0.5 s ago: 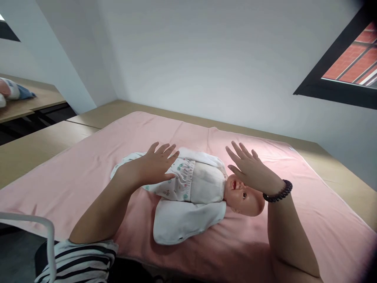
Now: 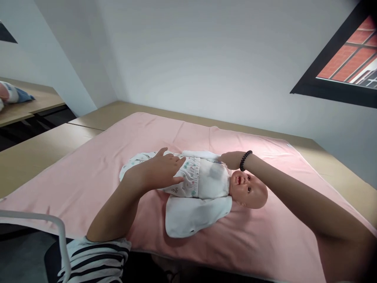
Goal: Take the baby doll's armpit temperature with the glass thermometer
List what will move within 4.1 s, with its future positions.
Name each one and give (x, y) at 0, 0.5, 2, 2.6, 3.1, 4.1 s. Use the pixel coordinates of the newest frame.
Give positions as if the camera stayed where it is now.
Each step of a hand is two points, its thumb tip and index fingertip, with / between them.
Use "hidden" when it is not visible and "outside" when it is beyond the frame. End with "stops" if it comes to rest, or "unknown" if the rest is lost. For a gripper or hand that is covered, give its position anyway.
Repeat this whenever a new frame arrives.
glass thermometer with blue end: hidden (220, 145) (222, 149) (217, 150) (213, 166) (242, 162)
left hand: (184, 177)/(187, 163) (183, 169)/(191, 155) (192, 150)/(205, 146) (190, 152)/(206, 148) (198, 154)/(211, 154) (185, 147)/(188, 143)

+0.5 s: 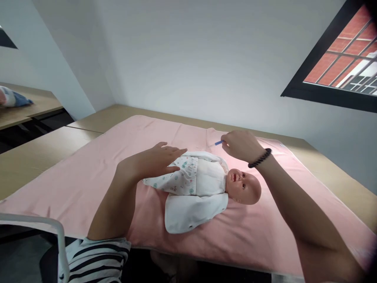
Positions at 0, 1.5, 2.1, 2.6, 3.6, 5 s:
glass thermometer with blue end: (216, 144) (215, 146) (212, 147) (209, 161) (237, 160) (237, 160)
left hand: (181, 167)/(189, 154) (189, 146)/(199, 142) (188, 148)/(200, 143) (194, 151)/(206, 149) (184, 148)/(186, 144) (184, 170)/(189, 167)
right hand: (226, 142)/(228, 147) (240, 150)/(232, 150) (237, 150)/(230, 147) (237, 157)/(230, 153) (240, 160)/(236, 155) unknown

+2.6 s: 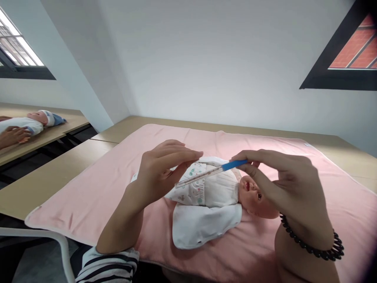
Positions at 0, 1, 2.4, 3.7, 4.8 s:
glass thermometer with blue end: (212, 171) (250, 166) stops
white patterned baby shirt: (207, 205) (207, 205) (206, 200) (205, 191) (209, 192)
left hand: (195, 161)/(207, 160) (191, 154)/(193, 149) (190, 178)/(196, 175) (187, 179)/(178, 182) (228, 187)/(226, 182)
right hand: (245, 167)/(235, 163) (254, 165)/(249, 159) unknown

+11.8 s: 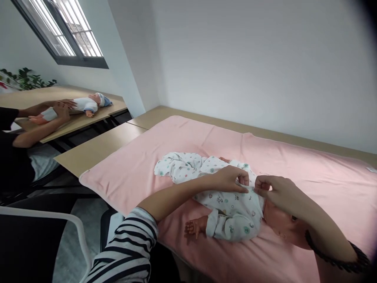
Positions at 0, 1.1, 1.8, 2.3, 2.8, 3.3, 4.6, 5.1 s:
left hand: (250, 195)/(245, 188) (233, 180)/(236, 185) (231, 181)/(233, 186) (231, 184)/(230, 187) (228, 184)/(231, 184) (227, 183)/(229, 187) (218, 175)/(222, 178) (208, 176)/(216, 182)
right hand: (256, 187)/(261, 194) (262, 189)/(250, 188) (259, 191)/(256, 193) (239, 183)/(238, 182) (234, 186)/(236, 177) (242, 181)/(238, 179) (240, 176)/(236, 171) (223, 182)/(222, 172)

